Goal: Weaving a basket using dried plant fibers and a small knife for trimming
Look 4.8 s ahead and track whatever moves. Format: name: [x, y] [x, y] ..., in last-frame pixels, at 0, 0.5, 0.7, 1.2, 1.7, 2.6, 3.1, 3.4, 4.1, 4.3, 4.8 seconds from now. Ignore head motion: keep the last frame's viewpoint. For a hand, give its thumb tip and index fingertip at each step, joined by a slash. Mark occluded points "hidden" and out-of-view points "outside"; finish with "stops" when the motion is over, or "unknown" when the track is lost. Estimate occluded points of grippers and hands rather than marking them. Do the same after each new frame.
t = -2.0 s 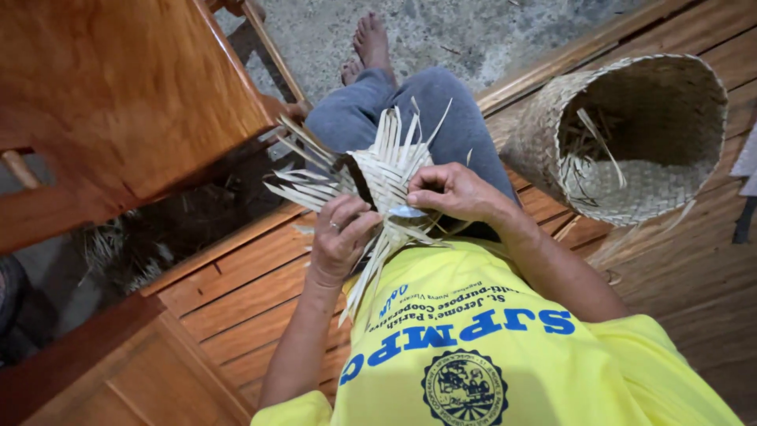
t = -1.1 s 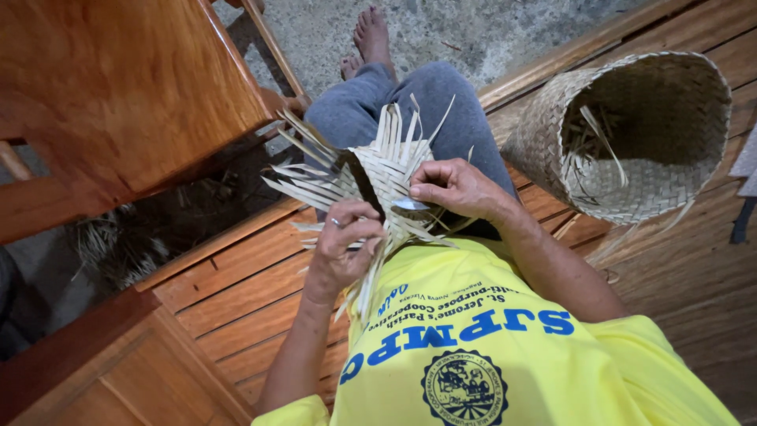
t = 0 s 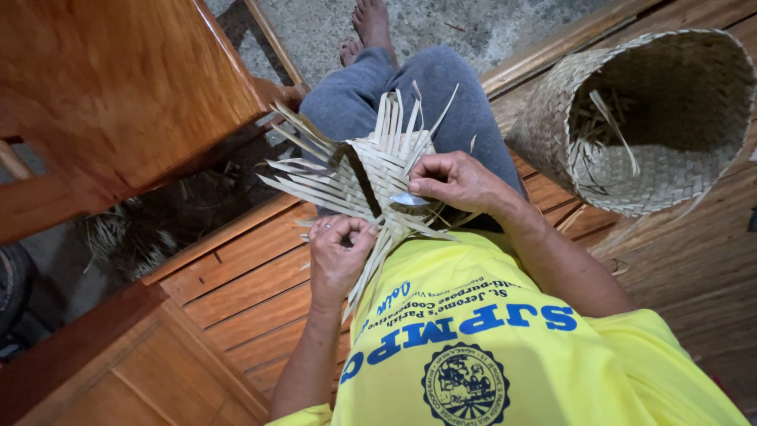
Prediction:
small knife: [410, 200] [412, 199] [411, 199] [410, 202] [410, 201] [412, 201] [412, 200] [410, 211] [427, 207] stops
left hand: [373, 230]/[368, 234] [371, 228]/[368, 232] [373, 233]/[368, 238] [377, 231]/[371, 238] [377, 229]/[372, 238] [379, 230]/[375, 239] [382, 226]/[378, 235] [385, 224]/[381, 224] [396, 225]/[377, 199] [398, 225]/[379, 201] [398, 227]/[385, 221]
right hand: [413, 191]/[416, 192] [414, 191]/[417, 192] [413, 191]/[416, 193] [414, 193]/[417, 195] [414, 193]/[417, 195] [416, 193]/[418, 194] [416, 193]/[419, 193] [418, 204]/[420, 201] [409, 232]/[409, 201] stops

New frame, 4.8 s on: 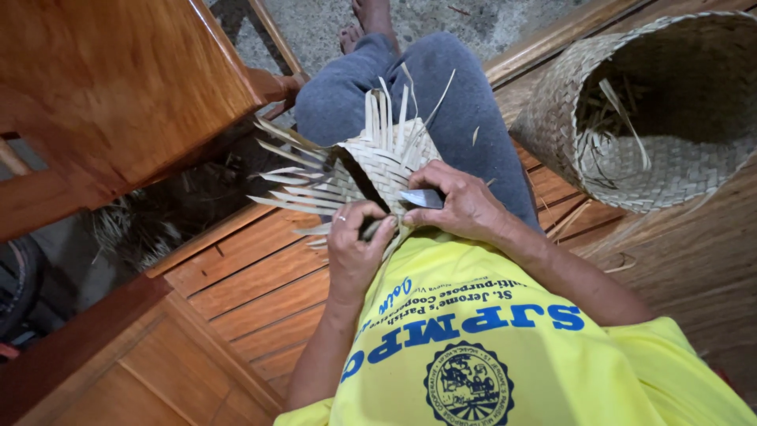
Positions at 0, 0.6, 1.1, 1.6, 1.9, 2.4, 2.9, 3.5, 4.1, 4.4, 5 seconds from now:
left hand: [396, 220]/[383, 214] [377, 260]/[376, 247] [364, 234]/[360, 229] [380, 231]/[378, 231] [383, 235]/[374, 238] [380, 237]/[372, 239] [381, 237]/[372, 242] [384, 230]/[378, 233] [379, 226]/[378, 224] stops

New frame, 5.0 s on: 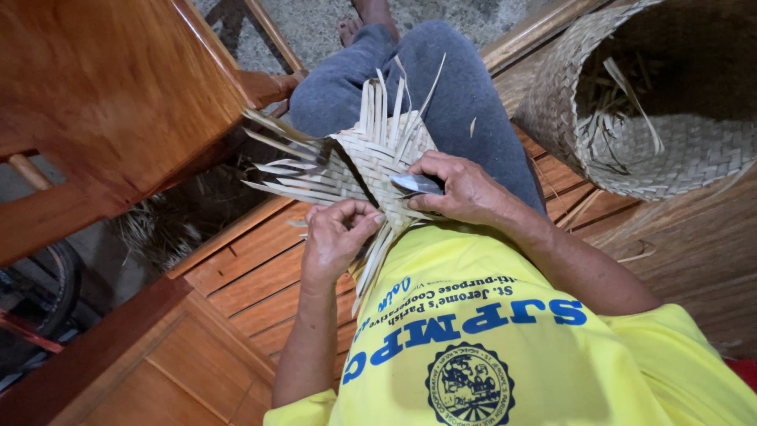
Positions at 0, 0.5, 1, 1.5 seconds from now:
small knife: [418, 183] [419, 183] [419, 184] [406, 210]
right hand: [415, 206]/[412, 183] [414, 206]/[412, 183] [411, 202]/[410, 184] [413, 215]/[412, 201]

